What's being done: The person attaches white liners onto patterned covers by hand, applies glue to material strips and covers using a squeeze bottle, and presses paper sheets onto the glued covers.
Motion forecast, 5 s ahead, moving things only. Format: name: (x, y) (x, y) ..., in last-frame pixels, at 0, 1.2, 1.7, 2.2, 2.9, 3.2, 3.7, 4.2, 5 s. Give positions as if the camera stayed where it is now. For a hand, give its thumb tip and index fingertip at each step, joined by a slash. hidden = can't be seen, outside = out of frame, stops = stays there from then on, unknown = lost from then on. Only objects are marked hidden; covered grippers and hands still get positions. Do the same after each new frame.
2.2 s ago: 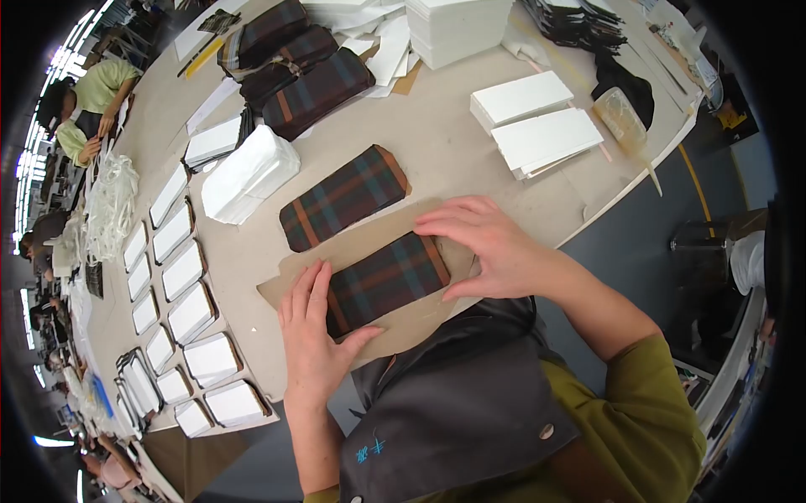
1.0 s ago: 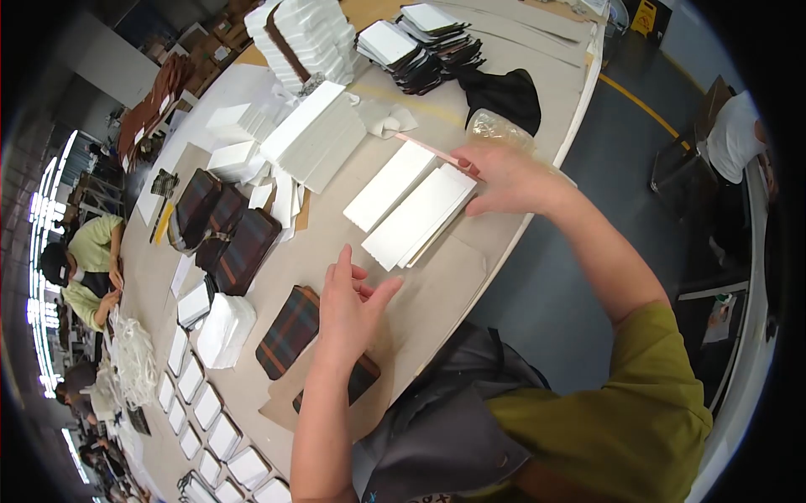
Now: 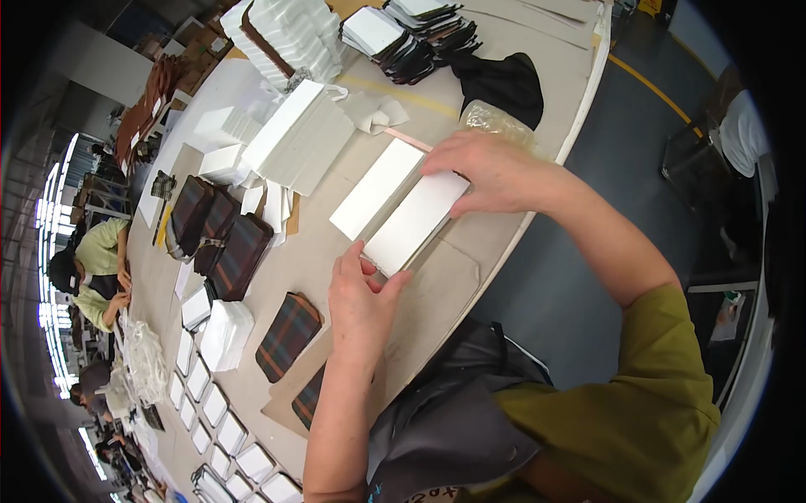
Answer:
translucent glue squeeze bottle: (496, 126) (495, 134) (354, 61) (303, 125) (305, 64) (308, 73) (318, 109) (321, 127) (327, 109)
small stack of white strips: (416, 223) (408, 207) stops
left hand: (405, 278)/(360, 245) (399, 232)/(386, 197) (449, 205)/(391, 182) (450, 204)/(392, 181) (449, 204)/(390, 188) (450, 204)/(390, 192) (453, 207)/(390, 183) stops
right hand: (458, 206)/(429, 171) (490, 156)/(501, 123) (344, 58)/(332, 43) (285, 149)/(283, 125) (291, 107)/(282, 47) (285, 103)/(285, 61) (297, 122)/(304, 107) (301, 140)/(307, 123) (305, 116)/(312, 105)

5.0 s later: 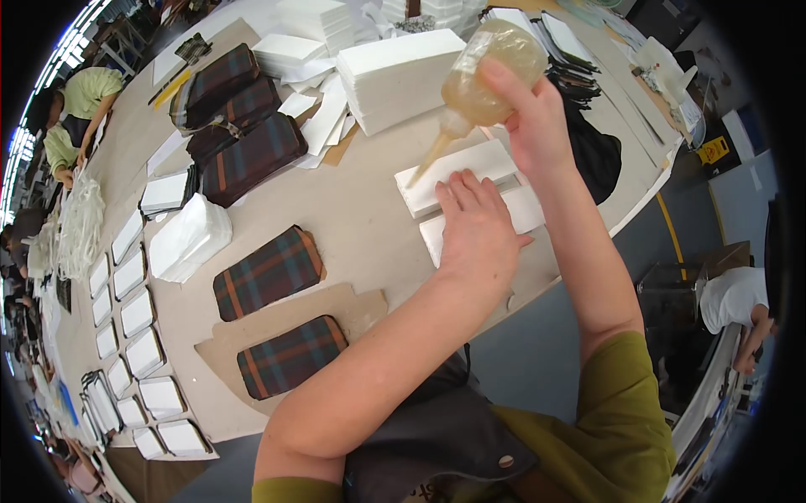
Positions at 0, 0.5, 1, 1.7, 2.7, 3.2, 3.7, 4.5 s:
translucent glue squeeze bottle: (491, 75) (466, 84) (533, 82) (576, 89) (589, 146) (527, 143) (697, 154) (512, 144)
left hand: (521, 235)/(480, 178) (522, 235)/(478, 178) (521, 236)/(479, 179) (492, 209)/(479, 183) (447, 171)/(463, 164) (438, 168)/(457, 165) (458, 190)/(471, 167) (525, 295)/(514, 238)
right hand: (488, 67)/(477, 60) (439, 103)/(470, 65) (515, 90)/(539, 63) (564, 86)/(578, 71) (585, 141)/(589, 128) (510, 147)/(534, 119) (704, 152)/(705, 133) (505, 146)/(501, 118)

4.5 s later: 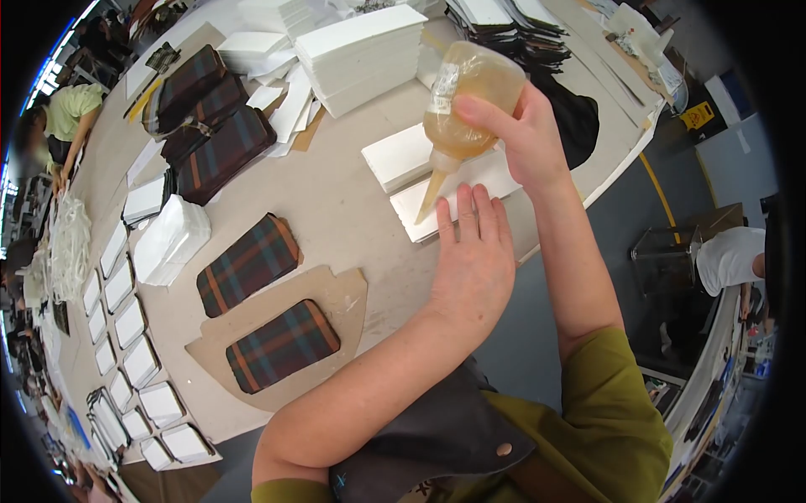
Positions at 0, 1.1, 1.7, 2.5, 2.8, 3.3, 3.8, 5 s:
translucent glue squeeze bottle: (471, 101) (523, 95) (592, 93) (599, 113) (608, 137) (560, 152) (616, 148) (198, 194)
left hand: (508, 261)/(490, 201) (510, 265)/(492, 201) (507, 263)/(492, 199) (492, 237)/(490, 197) (476, 225)/(481, 200) (454, 182)/(468, 173) (452, 186)/(470, 181) (296, 310)/(262, 274)
right hand: (462, 101)/(459, 78) (497, 111)/(524, 71) (576, 93)/(595, 75) (593, 107)/(599, 92) (605, 132)/(609, 117) (552, 153)/(557, 130) (599, 146)/(629, 125) (183, 200)/(199, 178)

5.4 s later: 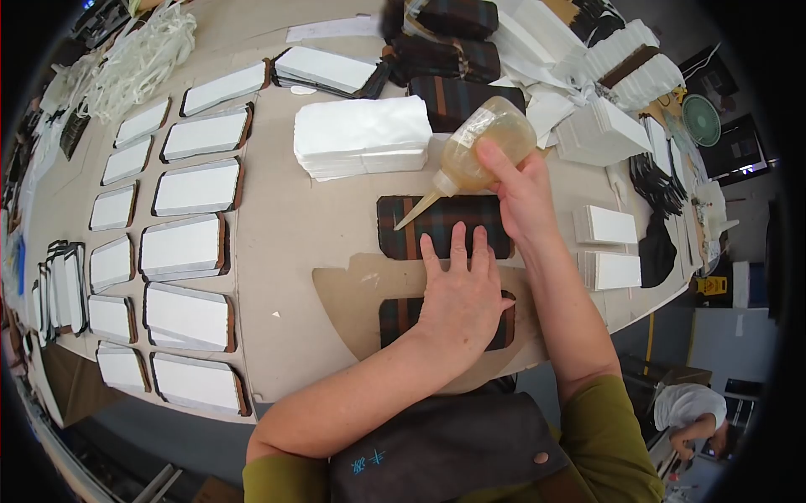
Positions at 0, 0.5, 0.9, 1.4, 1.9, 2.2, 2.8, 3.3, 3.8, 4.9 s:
translucent glue squeeze bottle: (486, 147) (480, 168) (506, 139) (542, 147) (592, 160) (599, 167) (598, 189) (653, 205) (510, 201) (686, 240)
right hand: (484, 141)/(484, 127) (477, 168)/(474, 143) (487, 151)/(511, 120) (522, 157)/(549, 127) (578, 167)/(598, 145) (584, 171)/(605, 150) (591, 188)/(598, 169) (672, 209)/(655, 182) (480, 232)/(513, 172) (691, 247)/(699, 224)

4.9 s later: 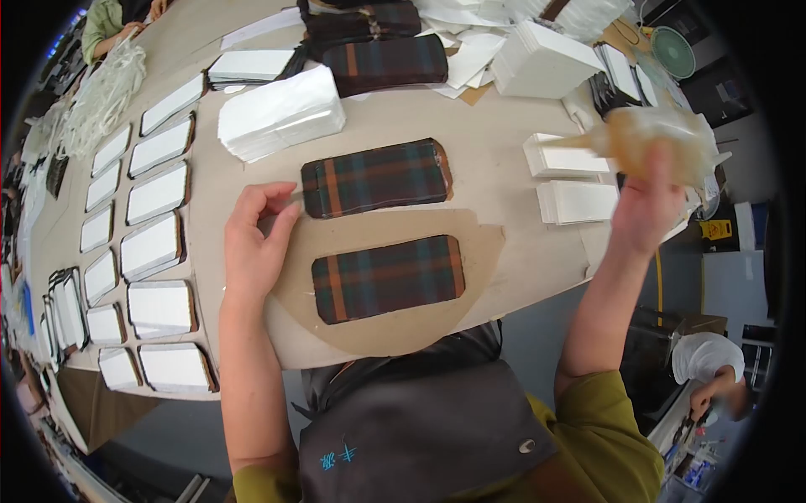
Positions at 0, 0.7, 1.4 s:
translucent glue squeeze bottle: (652, 145) (408, 168) (389, 190)
right hand: (660, 149)/(666, 125) (403, 172)/(408, 143) (388, 195)/(390, 163)

